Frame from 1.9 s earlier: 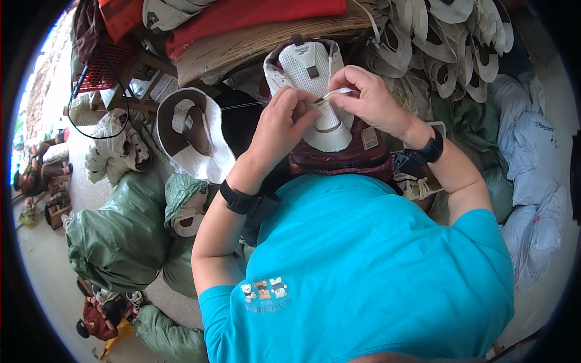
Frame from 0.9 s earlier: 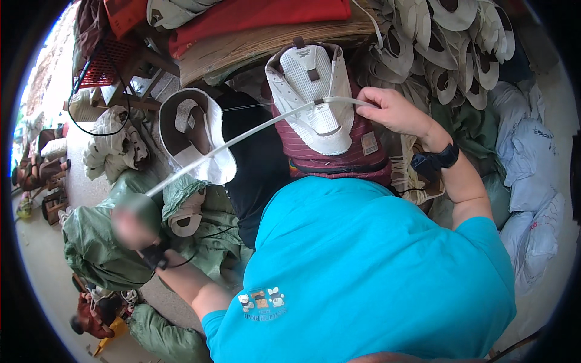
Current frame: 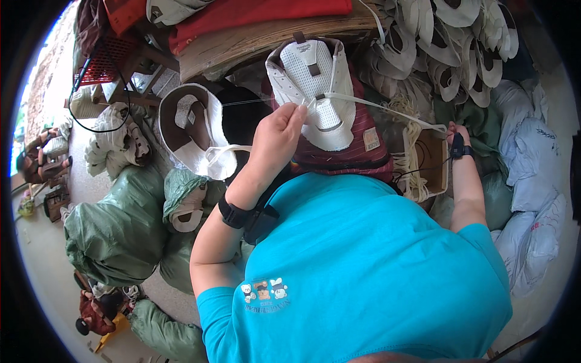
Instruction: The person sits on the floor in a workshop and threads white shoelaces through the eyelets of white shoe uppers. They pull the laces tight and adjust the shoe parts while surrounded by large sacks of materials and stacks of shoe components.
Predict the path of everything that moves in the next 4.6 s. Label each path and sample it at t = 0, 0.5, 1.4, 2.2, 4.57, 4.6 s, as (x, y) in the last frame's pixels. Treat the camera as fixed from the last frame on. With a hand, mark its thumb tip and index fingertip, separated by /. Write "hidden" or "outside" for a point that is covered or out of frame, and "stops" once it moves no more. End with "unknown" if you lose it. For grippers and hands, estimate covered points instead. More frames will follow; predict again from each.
white mesh shoe upper: (314, 93) (314, 93) (313, 90) (321, 83) (331, 78) (331, 78)
flat white shoelace: (330, 95) (329, 94) (319, 92) (329, 86) (321, 11) (310, 10)
left hand: (302, 108)/(304, 120) (305, 105)/(301, 119) (302, 98)/(293, 96) (314, 59)/(297, 64) (282, 66)/(328, 91) (236, 25)/(298, 55)
right hand: (449, 117)/(448, 114) (367, 78)/(359, 80) (330, 95)/(339, 93) (339, 93)/(338, 75) outside outside

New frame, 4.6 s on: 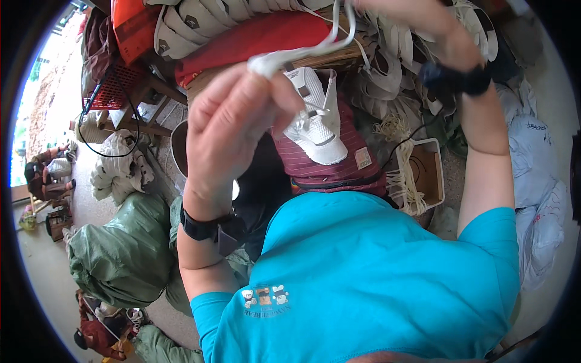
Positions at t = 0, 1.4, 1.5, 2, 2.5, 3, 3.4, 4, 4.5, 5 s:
flat white shoelace: (300, 54) (282, 101) (283, 101) (284, 101) (290, 95) (287, 97) (288, 97) (305, 92) (263, 73) (310, 114)
left hand: (245, 76)/(291, 96) (296, 126)/(299, 127) (299, 128)/(300, 129) (278, 123)/(289, 125) (297, 129)/(292, 121) (300, 126)/(298, 121) (277, 114)/(282, 126) (199, 18)/(240, 98) (129, 111)/(138, 113) (115, 188)/(116, 188)
right hand: outside (305, 112)/(307, 107) (300, 115)/(303, 109) (309, 106)/(310, 108) (323, 116)/(326, 110) (330, 117)/(332, 112) (332, 139)/(332, 131) (331, 110)/(329, 110) (353, 45)/(337, 47) (474, 84)/(471, 77)

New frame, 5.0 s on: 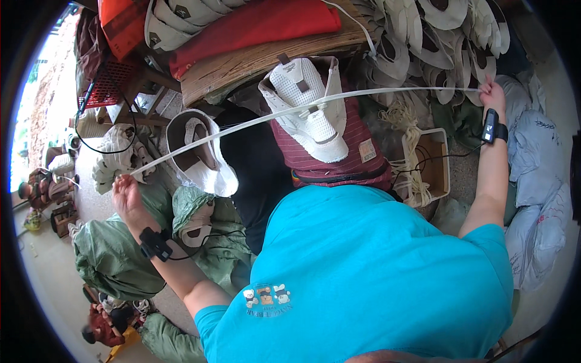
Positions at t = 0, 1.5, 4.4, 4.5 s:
flat white shoelace: (313, 103) (311, 104) (277, 92) (276, 95)
left hand: (116, 179)/(117, 179) (291, 114)/(285, 123) (156, 100)/(167, 93) (159, 104)/(169, 97)
right hand: (486, 78)/(482, 71) (336, 102)/(329, 89) (324, 108)/(332, 101) (322, 105)/(333, 100)

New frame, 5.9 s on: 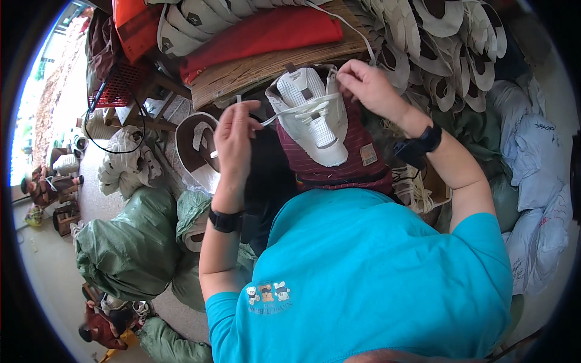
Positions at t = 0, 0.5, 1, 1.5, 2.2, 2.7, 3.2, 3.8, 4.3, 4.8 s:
left hand: (241, 106)/(255, 104) (285, 117)/(297, 130) (289, 115)/(289, 123) (285, 111)/(282, 107) (276, 90)/(278, 93) (299, 103)/(294, 98) (301, 103)/(293, 97) (304, 107)/(290, 96) (304, 106)/(293, 97) (303, 106)/(293, 101)
right hand: (340, 78)/(337, 80) (338, 90)/(343, 95) (337, 94)/(334, 86) (337, 94)/(339, 90) (320, 84)/(318, 82) (317, 93)/(316, 87) (313, 86)/(312, 81) (314, 87)/(312, 79) (315, 93)/(312, 87) (317, 90)/(303, 78)

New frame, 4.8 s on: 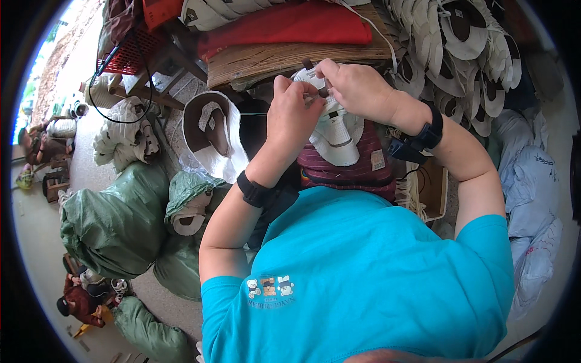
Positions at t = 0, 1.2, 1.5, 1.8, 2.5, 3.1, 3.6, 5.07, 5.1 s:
flat white shoelace: (327, 107) (334, 104) (327, 110) (327, 108) (331, 98) (332, 111) (337, 98) (323, 106) (323, 106)
left hand: (320, 102)/(311, 95) (279, 101)/(295, 97) (304, 106)/(307, 98) (311, 107)/(310, 102) (319, 97)/(321, 92) (324, 92)/(325, 82) (316, 93)/(313, 86) (302, 105)/(302, 109) (301, 104)/(304, 110)
right hand: (336, 88)/(325, 74) (291, 160)/(283, 157) (316, 173)/(316, 167) (318, 174)/(321, 168) (331, 133)/(332, 128) (341, 94)/(344, 89) (367, 64)/(370, 61) (338, 87)/(340, 81) (337, 88)/(339, 81)

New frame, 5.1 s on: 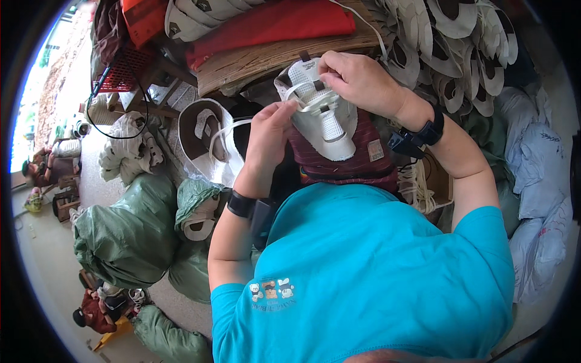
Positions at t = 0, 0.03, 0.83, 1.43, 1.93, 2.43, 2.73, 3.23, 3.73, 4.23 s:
left hand: (293, 103)/(294, 107) (291, 103)/(295, 108) (285, 93)/(280, 85) (260, 115)/(261, 110) (224, 86)/(236, 80) (313, 107)/(305, 103) (295, 102)/(290, 102) (165, 122)/(166, 108) (192, 105)/(184, 90) (289, 97)/(294, 104)
right hand: (325, 80)/(327, 74) (325, 82)/(326, 75) (345, 75)/(348, 79) (368, 81)/(367, 84) (353, 69)/(346, 69) (326, 95)/(316, 82) (335, 87)/(330, 74) (434, 46)/(426, 39) (414, 54)/(410, 43) (347, 88)/(347, 86)

